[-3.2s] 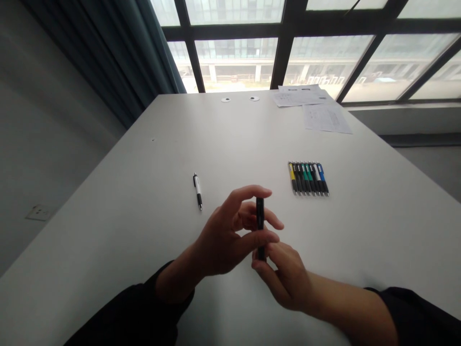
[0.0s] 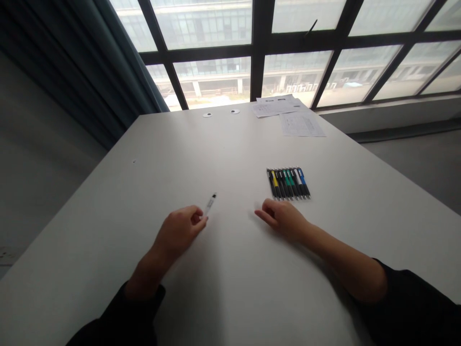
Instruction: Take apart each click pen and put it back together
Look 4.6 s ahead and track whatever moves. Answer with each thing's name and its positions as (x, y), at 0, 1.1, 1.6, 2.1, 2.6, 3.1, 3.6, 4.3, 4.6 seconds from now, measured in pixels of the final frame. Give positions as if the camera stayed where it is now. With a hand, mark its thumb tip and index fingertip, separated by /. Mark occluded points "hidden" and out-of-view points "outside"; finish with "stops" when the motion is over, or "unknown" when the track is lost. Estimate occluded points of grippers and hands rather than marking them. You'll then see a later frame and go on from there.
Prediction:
white click pen with black grip: (206, 210) (252, 234) (251, 234) (252, 234) (251, 239) (245, 234) (238, 253) (231, 243) (227, 236)
left hand: (206, 218)/(202, 221) (193, 252)/(192, 241) (194, 249)/(197, 257) (188, 244)/(188, 274) (188, 242)/(185, 283) (186, 231)/(188, 264) (222, 252)/(228, 246) (238, 248)/(243, 239) (225, 243)/(215, 226)
right hand: (257, 211)/(263, 215) (311, 223)/(313, 221) (306, 220)/(303, 225) (305, 222)/(306, 237) (303, 219)/(312, 248) (293, 223)/(301, 247) (248, 285)/(270, 273) (261, 243)/(265, 254) (258, 248)/(263, 258)

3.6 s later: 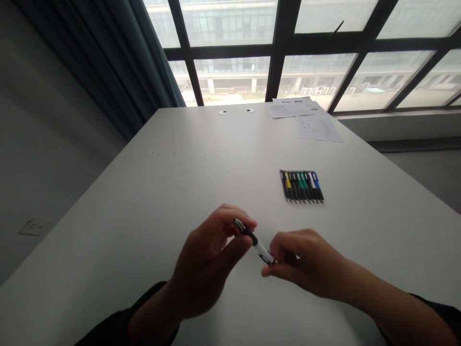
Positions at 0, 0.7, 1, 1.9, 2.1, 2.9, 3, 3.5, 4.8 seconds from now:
white click pen with black grip: (256, 244) (248, 234) (246, 227) (246, 252) (246, 252) (244, 256) (244, 259) (241, 259) (239, 265)
silver cone pen tip: hidden hidden hidden hidden hidden (269, 235) (268, 234) (266, 233) (283, 221)
left hand: (248, 238)/(252, 234) (255, 240)/(261, 232) (244, 234)/(237, 216) (265, 237)/(263, 262) (263, 235)/(256, 260) (263, 236)/(261, 252) (263, 237)/(259, 254) (262, 235)/(261, 251) (268, 243)/(264, 265)
right hand: (262, 276)/(283, 268) (279, 238)/(281, 249) (275, 242)/(278, 253) (265, 238)/(268, 237) (265, 240)/(264, 233) (266, 240)/(265, 238) (265, 240)/(264, 233) (264, 238)/(264, 238) (267, 251)/(262, 249)

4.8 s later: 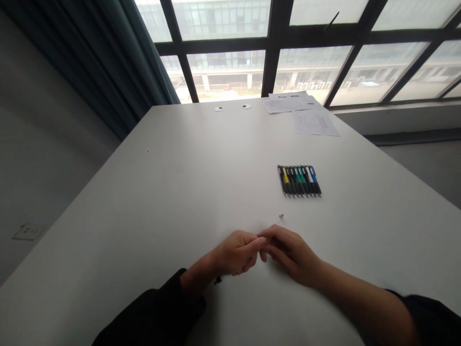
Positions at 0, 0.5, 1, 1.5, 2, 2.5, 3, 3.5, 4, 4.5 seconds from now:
white click pen with black grip: (239, 260) (241, 260) (240, 259) (241, 260) (240, 259) (240, 259) (240, 259) (240, 259) (247, 272) (245, 262)
thin ink refill: hidden (267, 239) (265, 236) (266, 236) (265, 235) (265, 235) (265, 235) (265, 233) (287, 232) (307, 231)
left hand: (268, 238)/(263, 259) (270, 241)/(260, 259) (268, 239)/(260, 256) (269, 238)/(260, 256) (268, 238)/(259, 255) (268, 238)/(259, 255) (268, 237)/(259, 255) (268, 236)/(259, 255) (274, 241)/(266, 264) (261, 232)/(259, 244)
right hand: (267, 246)/(261, 244) (291, 218)/(300, 226) (289, 221)/(296, 229) (289, 221)/(294, 229) (289, 222)/(294, 230) (289, 223)/(294, 230) (289, 224)/(295, 230) (287, 223)/(299, 234) (276, 239)/(272, 242) (300, 212)/(311, 221)

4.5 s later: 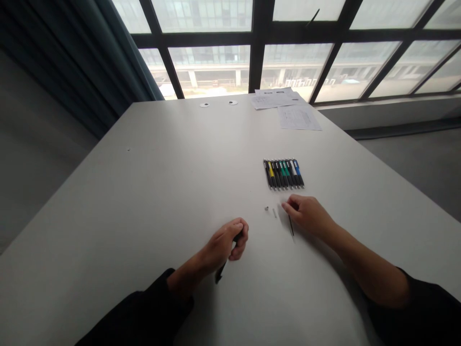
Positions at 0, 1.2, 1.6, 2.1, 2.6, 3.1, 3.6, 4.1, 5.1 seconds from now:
white click pen with black grip: (229, 256) (257, 228) (256, 229) (256, 229) (257, 232) (235, 216) (262, 237) (258, 240) (257, 233)
thin ink refill: (290, 222) (288, 222) (288, 222) (288, 222) (288, 222) (301, 222) (296, 192) (291, 196) (287, 200)
left hand: (245, 225)/(244, 237) (258, 203)/(256, 206) (248, 198)/(243, 204) (225, 205)/(211, 216) (267, 229)/(258, 208) (242, 209)/(247, 200) (265, 239)/(265, 236) (264, 243)/(264, 236) (262, 235)/(262, 230)
right hand: (284, 204)/(294, 212) (288, 200)/(294, 211) (287, 201)/(296, 212) (299, 204)/(309, 217) (284, 222)/(297, 225) (304, 226)/(307, 230) (290, 199)/(293, 199) (286, 204)/(288, 207) (279, 213)/(280, 215)

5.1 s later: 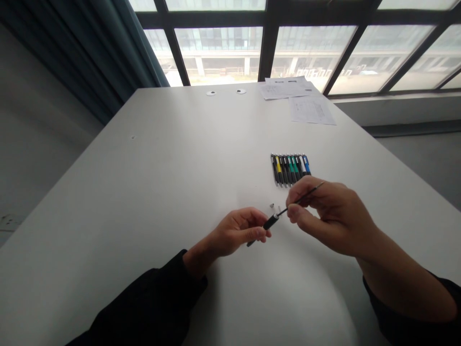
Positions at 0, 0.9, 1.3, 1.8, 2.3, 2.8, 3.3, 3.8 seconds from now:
small pen spring: hidden hidden hidden hidden (278, 208) (274, 210) (270, 213) (269, 216)
right hand: (288, 212)/(290, 214) (278, 218)/(279, 220) (279, 210)/(288, 212) (293, 220)/(297, 223) (274, 219)/(279, 217) (271, 218)/(277, 217) (271, 223)/(274, 222) (272, 223)/(272, 222)

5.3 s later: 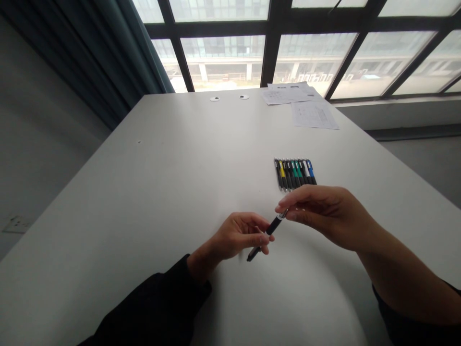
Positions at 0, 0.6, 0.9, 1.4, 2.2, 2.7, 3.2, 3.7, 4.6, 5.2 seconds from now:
white click pen with black grip: (265, 236) (264, 240) (264, 239) (262, 242) (264, 248) (239, 220) (259, 246) (255, 224) (248, 200) (272, 174)
left hand: (270, 243)/(270, 233) (271, 245)/(271, 233) (271, 245)/(270, 233) (271, 249)/(268, 234) (270, 265)/(269, 238) (219, 201)/(236, 192) (263, 274)/(260, 210) (263, 235)/(249, 174) (252, 199)/(232, 176) (267, 231)/(265, 227)
right hand: (289, 216)/(281, 209) (281, 220)/(279, 217) (282, 211)/(287, 221) (282, 214)/(301, 230) (272, 221)/(305, 233) (259, 245)/(255, 268) (257, 289)/(248, 302) (255, 267)/(257, 279) (256, 224)/(261, 232) (269, 198)/(274, 192)

